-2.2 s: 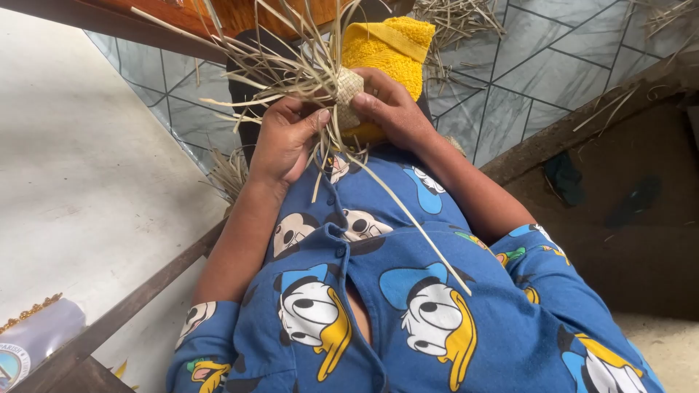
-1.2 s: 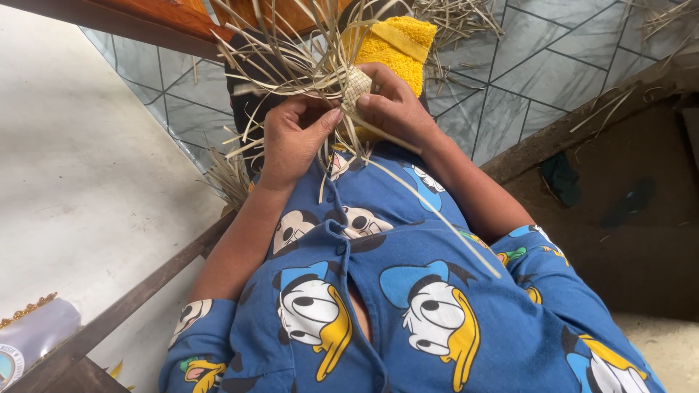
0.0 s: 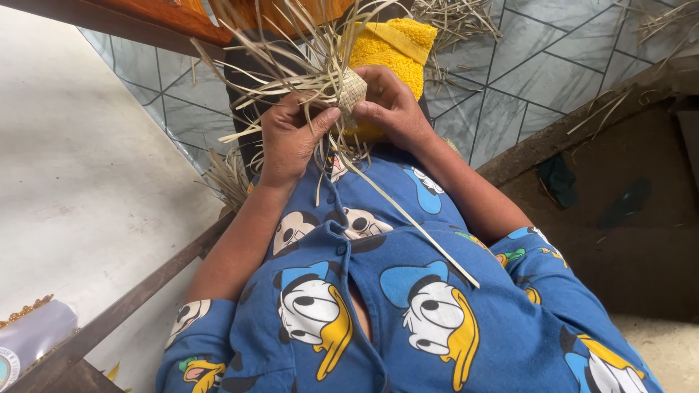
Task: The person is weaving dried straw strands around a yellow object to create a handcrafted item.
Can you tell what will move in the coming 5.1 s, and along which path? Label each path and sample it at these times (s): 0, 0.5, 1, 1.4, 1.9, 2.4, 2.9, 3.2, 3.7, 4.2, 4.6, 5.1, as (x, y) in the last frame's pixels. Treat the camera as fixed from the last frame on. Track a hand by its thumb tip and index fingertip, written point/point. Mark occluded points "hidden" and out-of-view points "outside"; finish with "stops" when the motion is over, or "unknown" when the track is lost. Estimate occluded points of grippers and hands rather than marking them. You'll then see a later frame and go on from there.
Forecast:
woven straw piece with loose strands: (346, 91) (356, 103) (361, 106) (350, 101) (347, 103) (348, 106) (365, 87) (366, 91) (355, 100) (353, 103) (352, 105) (361, 83)
left hand: (338, 110)/(335, 98) (355, 127)/(354, 111) (358, 141)/(357, 136) (339, 117)/(333, 104) (335, 116)/(328, 116) (327, 114)/(320, 113) (333, 116)/(331, 99) (339, 113)/(339, 94) (345, 113)/(341, 100) (333, 115)/(333, 95) (355, 115)/(347, 106) (356, 103)/(357, 91)
right hand: (358, 107)/(350, 77) (360, 126)/(363, 75) (399, 103)/(365, 69) (370, 102)/(348, 84) (365, 95)/(348, 94) (366, 92)/(350, 92) (398, 88)/(379, 82) (395, 77)/(368, 87) (377, 90)/(350, 83) (373, 85)/(357, 92) (378, 90)/(354, 92) (385, 82)/(380, 68)

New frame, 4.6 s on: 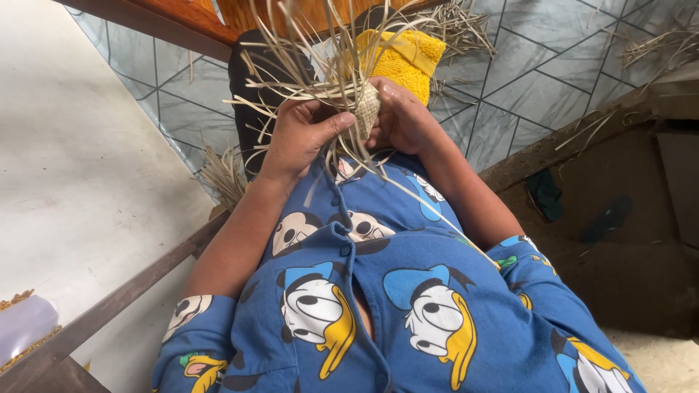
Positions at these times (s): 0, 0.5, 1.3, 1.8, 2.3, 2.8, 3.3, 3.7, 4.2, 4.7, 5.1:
woven straw piece with loose strands: (360, 106) (370, 85) (392, 80) (391, 78) (391, 81) (395, 71) (404, 84) (409, 75) (404, 83) stops
left hand: (366, 115)/(358, 106) (366, 104)/(368, 92) (381, 94)/(383, 87) (379, 98)/(366, 30) (359, 80)/(363, 76) (385, 83)/(397, 69) (409, 87)/(409, 77) (411, 87)/(412, 82) (404, 90)/(399, 87) (407, 103)/(401, 92) (387, 77)/(387, 86)
right hand: (386, 93)/(361, 94) (393, 85)/(388, 72) (395, 87)/(397, 70) (392, 92)/(398, 70) (397, 91)/(400, 70) (397, 87)/(414, 58) (419, 85)/(421, 77) (402, 89)/(411, 84) (364, 148)/(359, 146) (358, 143)/(347, 141) (430, 91)/(431, 84)

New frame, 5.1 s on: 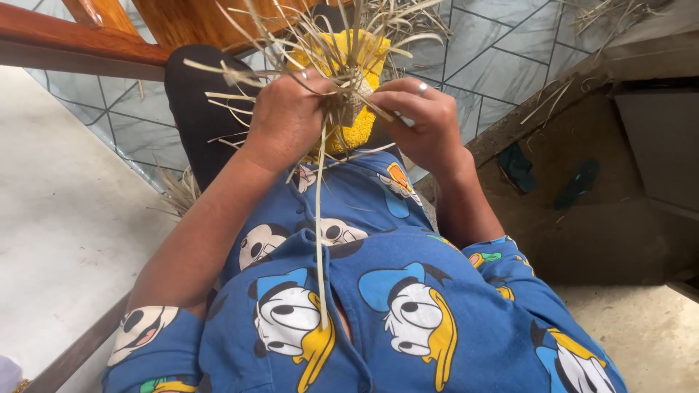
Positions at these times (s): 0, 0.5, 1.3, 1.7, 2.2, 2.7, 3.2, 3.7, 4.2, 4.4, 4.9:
woven straw piece with loose strands: (346, 96) (355, 96) (350, 96) (348, 90) (351, 96) (354, 94) (352, 95) (347, 97) (351, 95) (356, 96) (366, 121)
left hand: (330, 92)/(331, 102) (347, 104)/(356, 97) (353, 111)/(348, 120) (352, 114)/(355, 122) (340, 103)/(343, 103) (337, 100)/(341, 106) (341, 98)/(346, 106) (339, 96)/(345, 123) (327, 92)/(336, 83) (354, 111)/(349, 97) (358, 144)/(357, 152)
right hand: (371, 108)/(371, 101) (372, 89)/(377, 85) (361, 89)/(360, 84) (422, 73)/(423, 75) (367, 124)/(352, 126) (382, 105)/(368, 99) (367, 105)/(358, 98) (351, 118)/(346, 109) (367, 103)/(373, 99) (364, 111)/(361, 110) (401, 136)/(395, 129)

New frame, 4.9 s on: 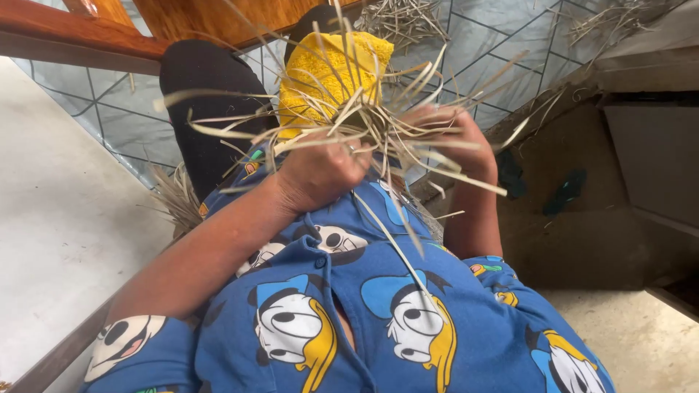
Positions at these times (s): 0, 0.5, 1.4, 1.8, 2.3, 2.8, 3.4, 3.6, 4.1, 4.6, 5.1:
woven straw piece with loose strands: (369, 126) (237, 59) (201, 104) (226, 57) (263, 70) (313, 99) (316, 85) (307, 71) (320, 91) (344, 100) (345, 103)
left hand: (360, 148)/(358, 156) (195, 62)/(200, 34) (183, 87)/(185, 93) (184, 57)/(190, 46) (218, 69)/(227, 64) (291, 102)/(307, 82) (280, 82)/(294, 88) (288, 82)/(295, 79) (336, 112)/(328, 98) (340, 104)/(342, 100) (348, 108)/(351, 103)
right hand: (404, 142)/(398, 135) (398, 118)/(389, 109) (394, 121)/(386, 113) (392, 121)/(384, 115) (424, 89)/(411, 87) (322, 127)/(337, 61) (336, 129)/(346, 100) (340, 104)/(334, 93) (389, 87)/(390, 79) (356, 106)/(357, 90) (362, 98)/(366, 95)

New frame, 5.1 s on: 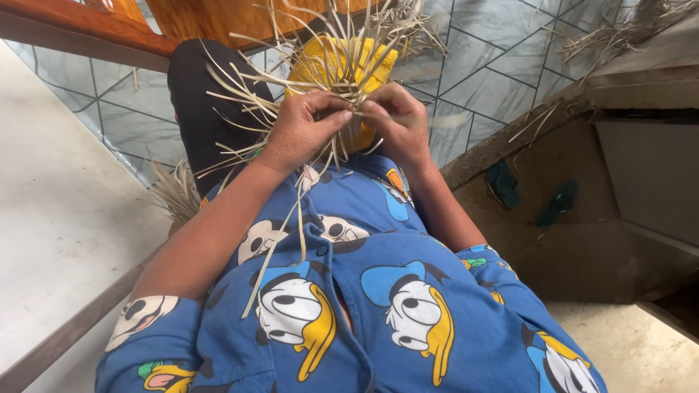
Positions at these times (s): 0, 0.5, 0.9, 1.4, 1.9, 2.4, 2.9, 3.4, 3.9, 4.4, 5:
left hand: (352, 112)/(355, 108) (351, 112)/(350, 109) (350, 110)/(352, 113) (353, 111)/(355, 111) (358, 120)/(353, 127) (362, 125)/(344, 134) (364, 121)/(359, 114) (359, 119)/(364, 125) (364, 115)/(360, 116) (349, 121)/(354, 120) (354, 114)/(351, 116)
right hand: (366, 103)/(369, 101) (350, 130)/(364, 110) (357, 130)/(369, 117) (370, 119)/(359, 112) (353, 110)/(355, 103) (352, 98)/(358, 97) (370, 98)/(375, 92) (358, 99)/(368, 90) (342, 131)/(340, 135) (377, 131)/(374, 130) (363, 120)/(362, 114)

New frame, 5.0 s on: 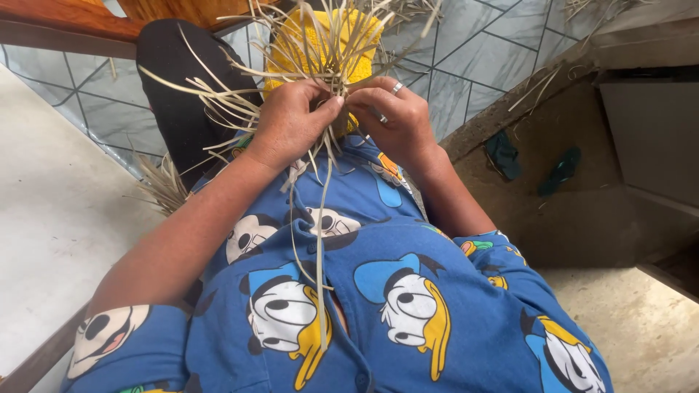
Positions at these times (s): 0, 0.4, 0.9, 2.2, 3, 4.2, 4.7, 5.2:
woven straw piece with loose strands: (339, 98) (335, 99) (331, 101) (329, 102) (328, 98) (319, 104) stops
left hand: (340, 99)/(337, 102) (343, 104)/(339, 107) (340, 111)/(335, 111) (331, 110)/(338, 111) (333, 109)/(331, 111) (315, 128)/(313, 118) (312, 126)/(313, 118) (311, 123)/(310, 121)
right hand: (349, 106)/(347, 100) (345, 110)/(346, 104) (341, 113)/(342, 107) (340, 107)/(346, 107) (362, 79)/(380, 75) (333, 116)/(328, 104) (329, 114)/(323, 111) (320, 121)/(318, 121)

